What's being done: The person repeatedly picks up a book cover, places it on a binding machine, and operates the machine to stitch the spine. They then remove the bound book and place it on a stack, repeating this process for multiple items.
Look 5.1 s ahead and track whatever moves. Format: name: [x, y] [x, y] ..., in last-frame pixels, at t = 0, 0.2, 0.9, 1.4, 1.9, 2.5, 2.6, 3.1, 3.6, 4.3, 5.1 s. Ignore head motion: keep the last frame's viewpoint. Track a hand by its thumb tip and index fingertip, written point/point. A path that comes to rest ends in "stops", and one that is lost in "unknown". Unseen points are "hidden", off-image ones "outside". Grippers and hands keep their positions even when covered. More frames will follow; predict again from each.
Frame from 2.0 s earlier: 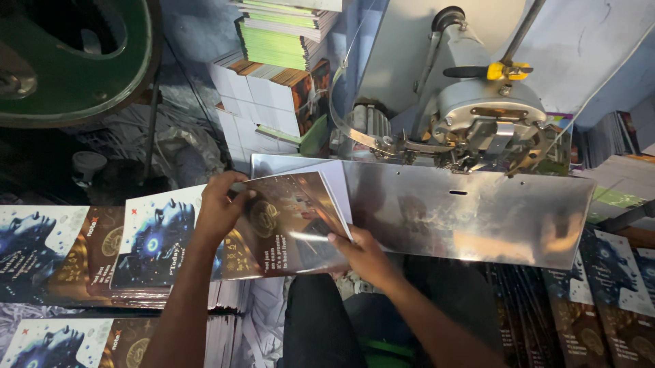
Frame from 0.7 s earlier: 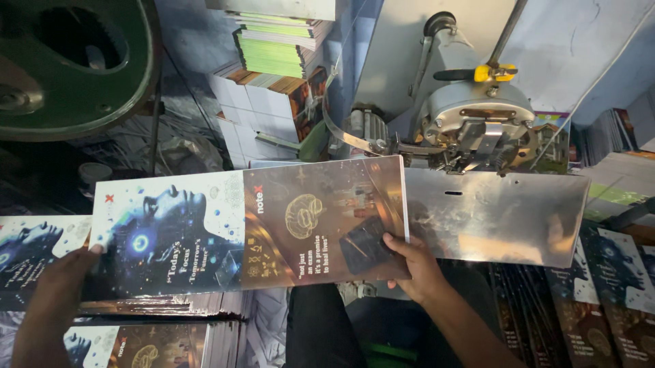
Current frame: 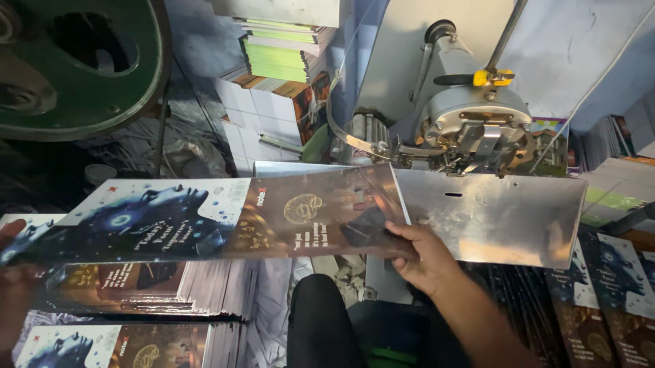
long blue and brown covered booklet: [233, 220] [233, 225] [218, 239] [196, 215] [198, 193] [226, 197] [232, 196] [234, 197] [239, 205] [297, 207] [331, 208]
left hand: [27, 265]/[25, 230] [27, 254]/[20, 233] [33, 219]/[38, 221] [51, 190]/[52, 187] [84, 158]/[84, 153] [113, 146]/[115, 139] [116, 143]/[114, 133] [121, 147]/[129, 142] [129, 161]/[137, 154] [193, 166]/[191, 151] [222, 167]/[218, 150]
right hand: [393, 225]/[391, 225] [404, 215]/[380, 210] [399, 229]/[389, 230] [360, 231]/[351, 232] [349, 188]/[340, 188] [354, 192]/[356, 204] [353, 195]/[365, 212] [323, 186]/[333, 154] [328, 199]/[341, 168] [397, 214]/[411, 184] [432, 214]/[445, 182]

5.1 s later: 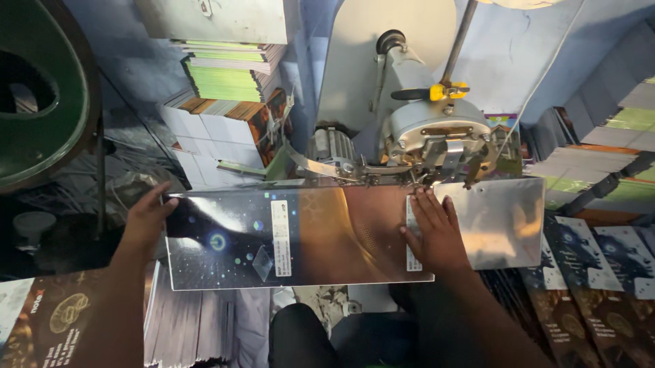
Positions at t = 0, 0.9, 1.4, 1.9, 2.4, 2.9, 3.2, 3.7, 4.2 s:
long blue and brown covered booklet: [300, 236] [318, 233] [323, 233] [330, 232] [346, 231] [358, 228] stops
left hand: [176, 203]/[170, 185] [194, 200]/[194, 184] [199, 202]/[200, 188] [202, 202]/[203, 188] [217, 198]/[218, 186] [232, 195]/[232, 181] stops
right hand: [404, 231]/[413, 197] [438, 206]/[449, 179] [444, 206]/[453, 176] [444, 199]/[460, 172] [454, 195]/[472, 180] [467, 192]/[485, 169] [471, 191]/[488, 169] stops

